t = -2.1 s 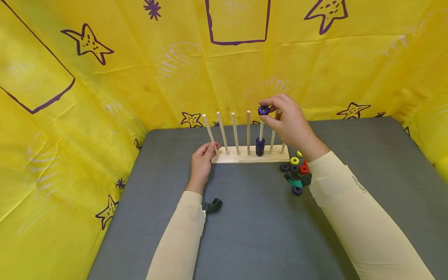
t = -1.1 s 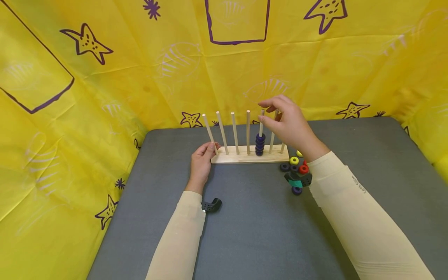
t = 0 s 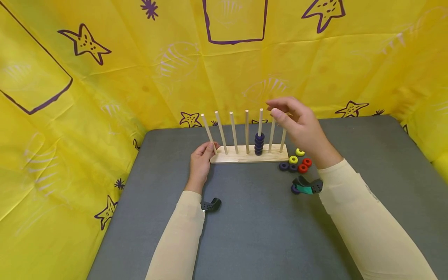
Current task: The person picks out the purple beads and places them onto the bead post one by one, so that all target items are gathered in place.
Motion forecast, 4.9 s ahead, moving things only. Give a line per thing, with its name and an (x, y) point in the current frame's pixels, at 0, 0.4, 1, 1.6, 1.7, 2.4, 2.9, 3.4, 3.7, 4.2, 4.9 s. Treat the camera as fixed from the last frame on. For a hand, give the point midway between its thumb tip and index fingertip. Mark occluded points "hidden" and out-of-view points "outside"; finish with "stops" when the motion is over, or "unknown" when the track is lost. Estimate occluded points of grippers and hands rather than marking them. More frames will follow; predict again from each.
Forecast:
right hand: (269, 107) (283, 109) (294, 128) (296, 149) (297, 152) (296, 169) (292, 179) (290, 185) stops

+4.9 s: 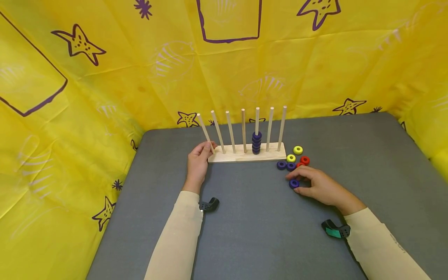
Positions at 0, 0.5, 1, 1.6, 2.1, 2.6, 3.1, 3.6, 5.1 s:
purple bead: (294, 184) (295, 181) (296, 179) (296, 176) (296, 175) (294, 173) (293, 169) (289, 164) (273, 143)
right hand: (289, 186) (290, 184) (290, 181) (290, 179) (290, 177) (290, 175) (288, 172) (285, 167) (270, 145)

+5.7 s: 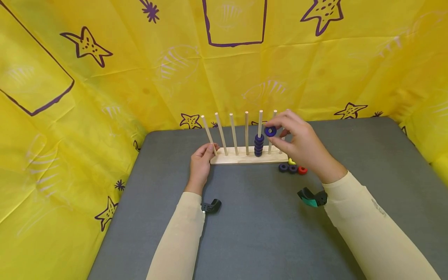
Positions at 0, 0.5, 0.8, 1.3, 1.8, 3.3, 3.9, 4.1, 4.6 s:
purple bead: (270, 131) (265, 120) (264, 117) (263, 113) (261, 112) (261, 113) (261, 113) (259, 133) (259, 133)
right hand: (266, 133) (261, 122) (259, 119) (258, 114) stops

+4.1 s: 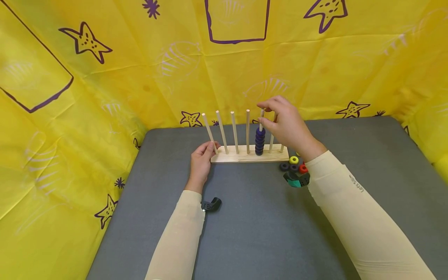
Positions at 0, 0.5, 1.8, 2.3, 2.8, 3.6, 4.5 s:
right hand: (256, 112) (257, 113) (278, 97) (284, 97) (288, 101) (293, 108) (300, 127)

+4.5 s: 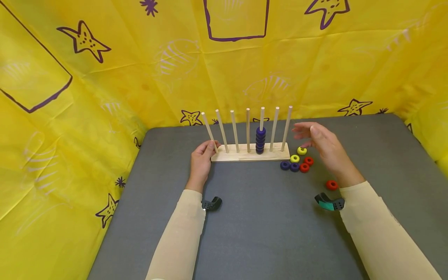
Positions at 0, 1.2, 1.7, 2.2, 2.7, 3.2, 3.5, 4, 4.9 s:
purple bead: (295, 166) (295, 166) (295, 168) (295, 169) (296, 168) (296, 166) (299, 163) (302, 160) (306, 155)
right hand: (301, 126) (295, 158) (289, 170) (290, 171) (291, 170) (292, 168) (294, 165) (298, 162) (302, 156)

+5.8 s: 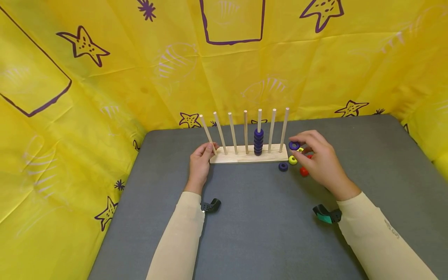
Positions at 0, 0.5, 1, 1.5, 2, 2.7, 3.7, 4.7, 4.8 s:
purple bead: (295, 145) (289, 139) (285, 136) (279, 130) (269, 122) (259, 114) stops
right hand: (290, 147) (285, 141) (280, 137) (274, 132) (263, 124) (254, 114) stops

